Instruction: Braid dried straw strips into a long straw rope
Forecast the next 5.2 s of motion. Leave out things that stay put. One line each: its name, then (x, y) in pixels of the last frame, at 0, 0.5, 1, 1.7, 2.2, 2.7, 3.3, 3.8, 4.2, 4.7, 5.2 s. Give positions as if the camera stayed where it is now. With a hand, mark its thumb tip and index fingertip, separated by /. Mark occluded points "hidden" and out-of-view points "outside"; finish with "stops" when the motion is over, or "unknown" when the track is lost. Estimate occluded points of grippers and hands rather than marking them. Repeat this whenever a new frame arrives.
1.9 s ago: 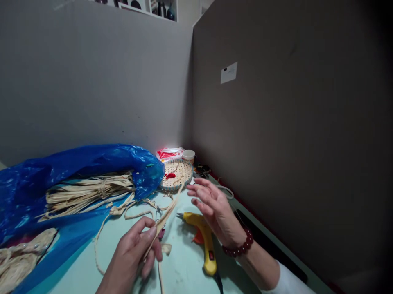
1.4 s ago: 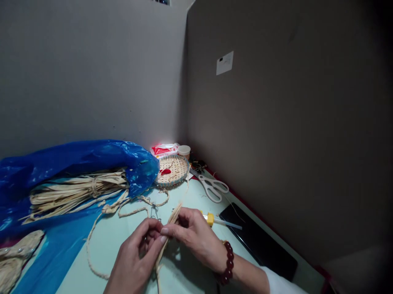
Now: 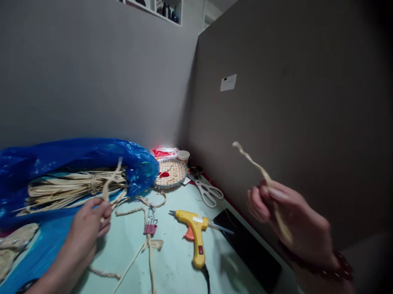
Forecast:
braided straw rope: (147, 219) (147, 219) (147, 219) (150, 241) (151, 237) (150, 239) (150, 237) stops
dried straw strip: (106, 194) (150, 218) (196, 260) (161, 241) (165, 237) (168, 231) hidden hidden hidden hidden hidden
thin straw offcut: (268, 180) hidden hidden (216, 205) stops
left hand: (118, 200)/(109, 209) (156, 224)/(152, 232) (151, 255)/(155, 264) (147, 240)/(147, 248) (157, 233)/(152, 246) (159, 239)/(153, 247) (158, 234)/(151, 247) (155, 233)/(150, 243) (156, 234)/(153, 242) (155, 234)/(152, 245) (155, 237)/(154, 250)
right hand: (259, 187)/(260, 212) (204, 209)/(200, 203) (183, 204)/(179, 223) (162, 243)/(160, 249) (163, 244)/(165, 251) (167, 236)/(166, 242) (160, 248)/(156, 259) (162, 240)/(158, 247) (159, 239)/(154, 243) (160, 238)/(157, 245) (152, 234)/(156, 238)

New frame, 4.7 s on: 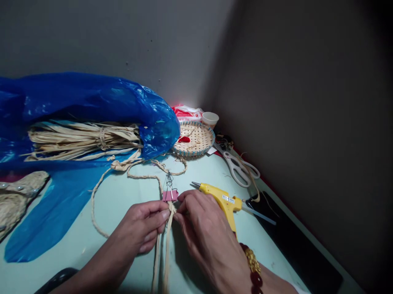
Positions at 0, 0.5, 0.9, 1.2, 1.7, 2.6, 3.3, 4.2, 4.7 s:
left hand: (178, 209)/(172, 218) (176, 211)/(174, 222) (173, 211)/(171, 227) (172, 204)/(167, 225) (173, 207)/(165, 224) (171, 216)/(164, 239) (166, 234)/(175, 225) (180, 212)/(173, 229) (177, 217)/(174, 232)
right hand: (183, 213)/(179, 220) (174, 209)/(180, 215) (177, 208)/(182, 216) (178, 211)/(177, 212) (174, 217)/(167, 223) (176, 214)/(173, 219) (171, 214)/(167, 221) (182, 215)/(177, 227) (182, 221)/(182, 230)

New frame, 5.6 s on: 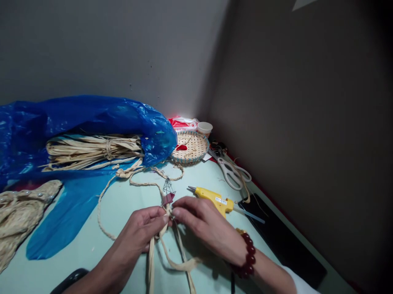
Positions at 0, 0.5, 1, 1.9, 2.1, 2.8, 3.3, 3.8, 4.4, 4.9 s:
left hand: (176, 215)/(170, 225) (173, 220)/(172, 232) (172, 231)/(176, 242) unknown
right hand: (177, 206)/(174, 212) (173, 215)/(174, 227) (175, 218)/(171, 233) (177, 219)/(171, 228) (175, 217)/(170, 225) (179, 222)/(175, 232) (177, 246)/(174, 254) (179, 219)/(176, 219) (172, 219)/(170, 238) (170, 224)/(176, 245)

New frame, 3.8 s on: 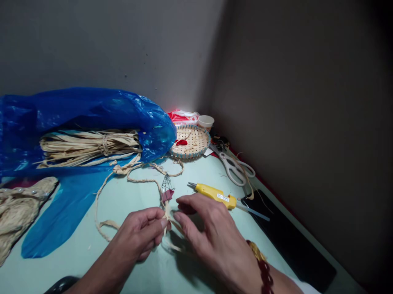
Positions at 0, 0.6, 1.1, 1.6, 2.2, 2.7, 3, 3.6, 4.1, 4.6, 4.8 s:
left hand: (173, 220)/(166, 229) (163, 223)/(158, 245) (175, 236)/(171, 267) unknown
right hand: (176, 218)/(173, 218) (170, 217)/(168, 237) (167, 223)/(174, 246) (170, 221)/(171, 237) (175, 226)/(172, 215) (173, 226)/(172, 230) (177, 228)/(181, 241) (167, 256)/(165, 252) (171, 227)/(167, 234) (166, 227)/(166, 235) (168, 225)/(167, 234)

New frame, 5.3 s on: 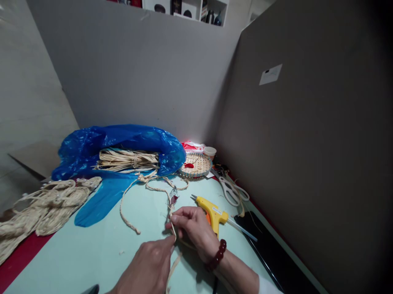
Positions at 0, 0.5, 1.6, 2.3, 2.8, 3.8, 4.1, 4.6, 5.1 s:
yellow hot glue gun: (214, 215) (214, 215) (214, 215) (214, 215) (214, 215) (212, 207) (221, 205) (223, 209) (223, 209)
left hand: (175, 247)/(177, 263) (175, 255)/(160, 276) (177, 209)/(171, 220) (177, 218)/(171, 225) (175, 217)/(168, 225) (172, 222)/(167, 231) (172, 222)/(167, 230) (169, 224)/(166, 231) (166, 224)/(166, 239)
right hand: (171, 218)/(171, 225) (172, 220)/(176, 225) (176, 214)/(174, 224) (181, 219)/(178, 227) (173, 235)/(168, 234) (213, 225)/(204, 227) (201, 209)/(195, 212) (168, 219)/(168, 232) (170, 221)/(168, 231)

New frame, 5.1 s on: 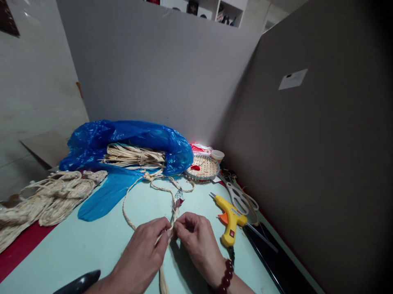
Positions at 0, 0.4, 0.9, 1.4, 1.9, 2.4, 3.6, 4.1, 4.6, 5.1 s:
left hand: (172, 227)/(170, 243) (166, 255)/(178, 249) (179, 220)/(178, 230) (180, 231)/(171, 240) (181, 226)/(170, 238) (183, 226)/(173, 236) (179, 239)/(169, 260) unknown
right hand: (176, 224)/(174, 235) (175, 223)/(172, 236) (176, 223)/(176, 234) (184, 234)/(179, 244) (178, 251)/(173, 252) (177, 231)/(176, 233) (179, 232)/(179, 247) (180, 236)/(176, 243) (182, 236)/(175, 244) (179, 233)/(167, 246)

